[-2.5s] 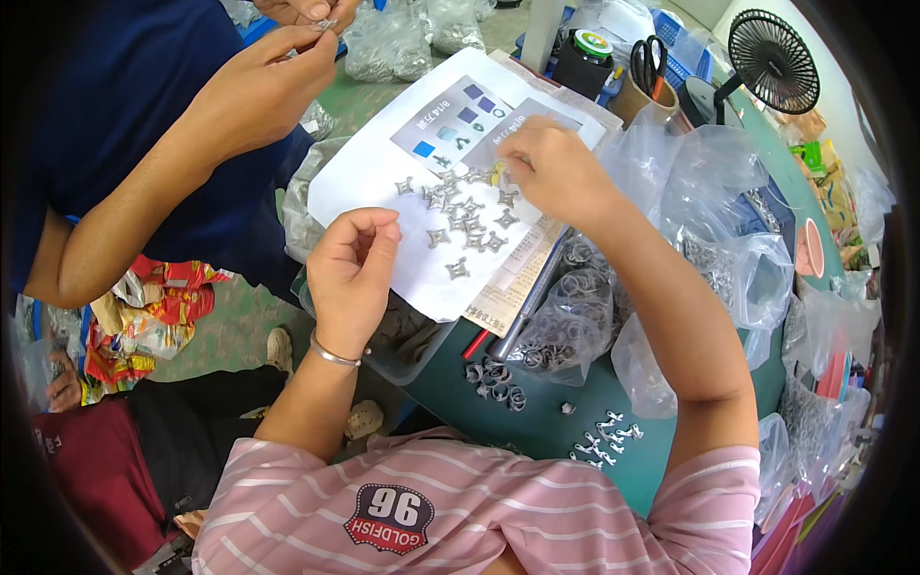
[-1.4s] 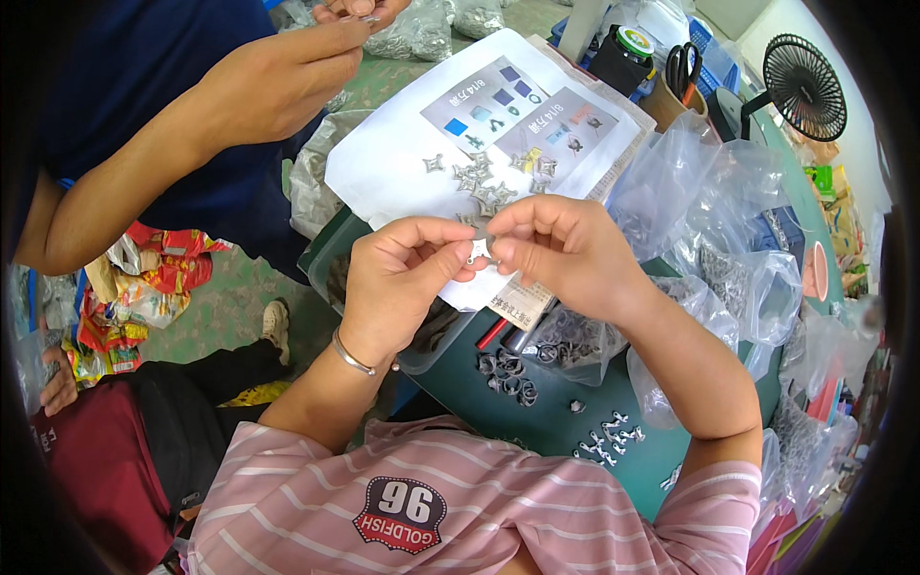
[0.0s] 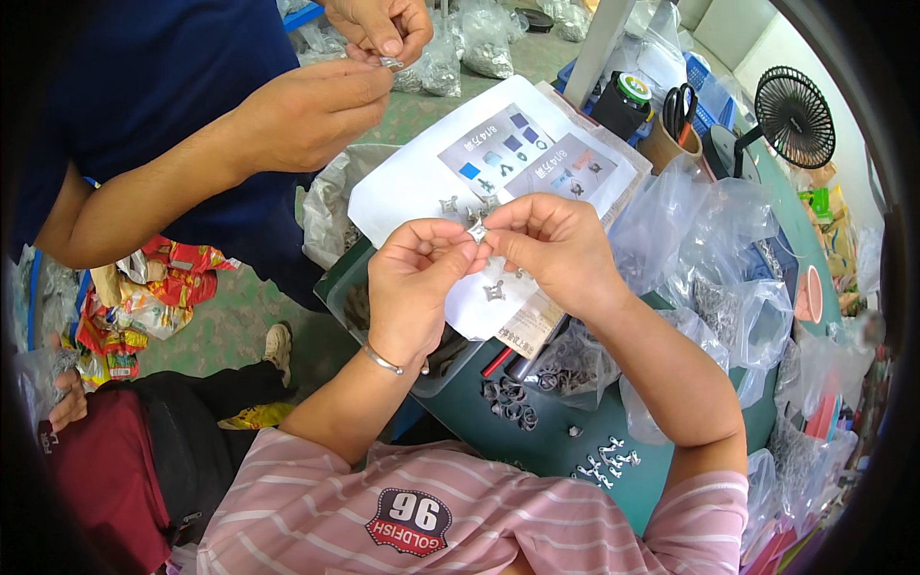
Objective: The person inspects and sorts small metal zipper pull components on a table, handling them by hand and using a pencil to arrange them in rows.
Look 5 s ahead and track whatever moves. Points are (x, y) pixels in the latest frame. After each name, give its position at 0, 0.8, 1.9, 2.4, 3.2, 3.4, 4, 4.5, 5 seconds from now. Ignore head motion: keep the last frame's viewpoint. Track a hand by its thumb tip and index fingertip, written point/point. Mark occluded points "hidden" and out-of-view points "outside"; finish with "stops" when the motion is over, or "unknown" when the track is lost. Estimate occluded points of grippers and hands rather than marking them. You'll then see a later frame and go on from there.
star-shaped metal piece: (477, 230) (492, 154) hidden hidden hidden hidden hidden hidden hidden
star-shaped metal piece: hidden hidden hidden hidden hidden (490, 215) (482, 223) (507, 155) (505, 160)
left hand: (467, 246)/(459, 228) (422, 232)/(416, 216) (491, 276)/(489, 255) (485, 267)/(488, 259) (432, 252)/(435, 246) (441, 253)/(442, 248) (470, 229)/(470, 223) (453, 228)/(444, 204) (422, 237)/(417, 214)
right hand: (490, 239)/(486, 229) (507, 151)/(498, 145) (517, 262)/(505, 251) (529, 262)/(506, 256) (511, 206)/(503, 200) (506, 209)/(501, 201) (504, 223)/(492, 211) (519, 159)/(514, 152) (518, 159)/(513, 156)

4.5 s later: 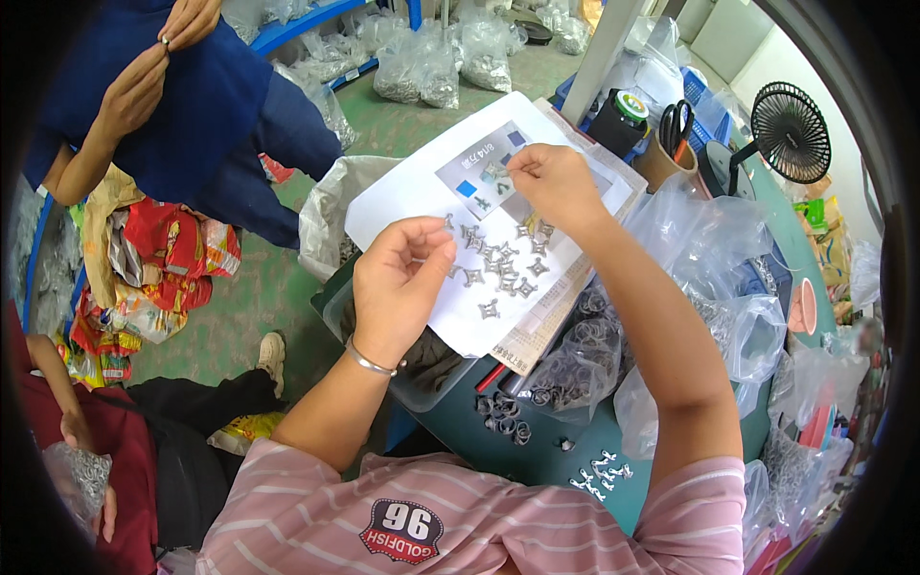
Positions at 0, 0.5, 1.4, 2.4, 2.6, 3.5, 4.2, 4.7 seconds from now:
star-shaped metal piece: hidden hidden (475, 242) (475, 262) (470, 265) (482, 275) (458, 276) (462, 277)
left hand: (449, 247)/(440, 222) (418, 254)/(414, 232) (420, 265)/(418, 246) (443, 270)/(442, 257) (453, 276)/(452, 265) (478, 281)/(474, 267) (445, 283)/(444, 271) (445, 288)/(441, 273)
right hand: (515, 177)/(510, 170) (514, 176)/(509, 173) (483, 252)/(484, 242) (494, 268)/(489, 258) (494, 266)/(491, 263) (493, 277)/(487, 269) (473, 287)/(471, 275) (479, 288)/(480, 279)

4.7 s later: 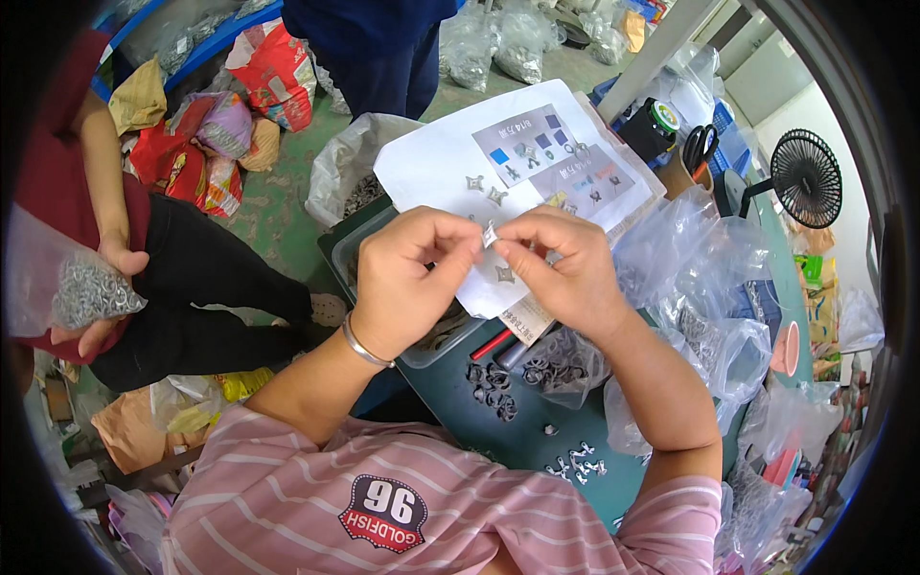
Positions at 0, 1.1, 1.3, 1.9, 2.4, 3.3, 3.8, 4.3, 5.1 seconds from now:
bunch of star-shaped metal pieces: (499, 201) (499, 201) (499, 201) (499, 201) (499, 201) (505, 242) (513, 236) (597, 184) hidden
left hand: (470, 242)/(470, 226) (454, 220)/(453, 206) (475, 233)/(476, 217) unknown
right hand: (503, 250)/(505, 241) (533, 187)/(533, 191) (540, 182)/(540, 181) (550, 163)/(549, 154) (573, 207)/(554, 194) (481, 280)/(483, 205) (494, 220)/(507, 220) (597, 142)/(587, 153) (694, 411)/(685, 426)

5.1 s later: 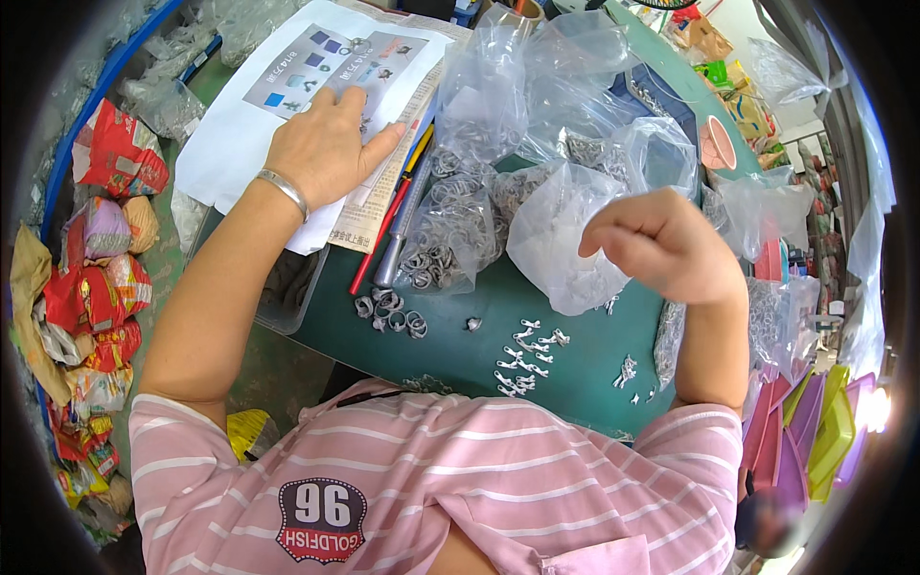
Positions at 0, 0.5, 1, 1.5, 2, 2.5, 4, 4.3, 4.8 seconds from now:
clear plastic bag of metal pieces: (565, 240) (570, 220) (577, 220) (539, 229) (539, 229) (539, 229) (539, 229) (594, 218) (767, 247)
left hand: (400, 130)/(352, 106) (367, 117)/(350, 107) (361, 127)/(341, 119) (370, 134)/(352, 133) (317, 81)/(306, 111) (282, 99)/(277, 133) (465, 320)/(468, 314) (402, 302)/(407, 298) (388, 287)/(388, 281)
right hand: (604, 233)/(609, 255) (591, 204)/(578, 187) (599, 174)/(609, 175) (377, 56)/(359, 51) (383, 92)/(380, 78) (413, 309)/(401, 302) (662, 255)/(690, 203) (600, 247)/(598, 256) (855, 211)/(822, 225)

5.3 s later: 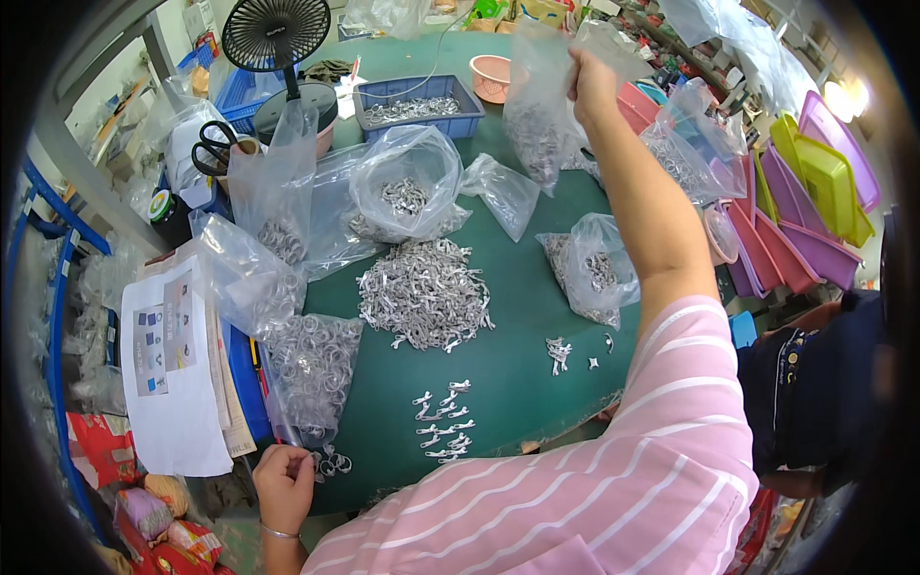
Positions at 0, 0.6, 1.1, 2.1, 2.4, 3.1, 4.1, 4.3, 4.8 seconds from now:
silver metal ring: hidden hidden (353, 449) (404, 465) (399, 467) (413, 470) (422, 459) (422, 456) (431, 457)
left hand: (306, 458)/(303, 457) (317, 457)/(314, 451) (335, 443)/(338, 442) (392, 468)/(393, 455) (387, 471)/(390, 452) (403, 474)/(403, 457) (421, 474)/(411, 450) (425, 470)/(412, 449) (429, 467)/(422, 455)
right hand: (570, 49)/(571, 66) (630, 117)/(616, 130) unknown

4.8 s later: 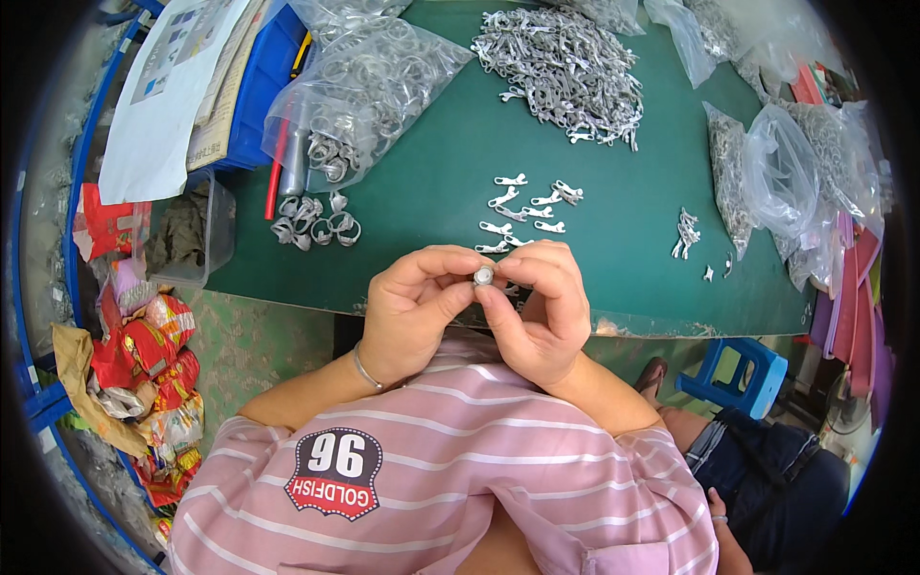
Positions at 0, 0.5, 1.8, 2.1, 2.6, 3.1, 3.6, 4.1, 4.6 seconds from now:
silver metal ring: (483, 275) (477, 277) (481, 277) (483, 277) (472, 257) (471, 250) (469, 244) (468, 238) (460, 226)
red pencil: (276, 168) (276, 168) (276, 168) (276, 168) (276, 168) (285, 113) (214, 184) (508, 157) (574, 232)
left hand: (469, 290)/(471, 266) (457, 285)/(466, 263) (476, 303)/(462, 287) (474, 300)/(465, 262) (464, 270)/(468, 241) (488, 283)/(477, 231) (483, 279)/(489, 242) (464, 261)/(463, 227) (458, 253)/(452, 213)
right hand: (478, 287)/(499, 262) (485, 281)/(493, 270) (484, 281)/(492, 264) (484, 279)/(492, 263) (446, 246)/(432, 227) (287, 227)/(293, 221) (307, 295)/(264, 267) (517, 163)/(529, 137) (498, 187)/(509, 168)

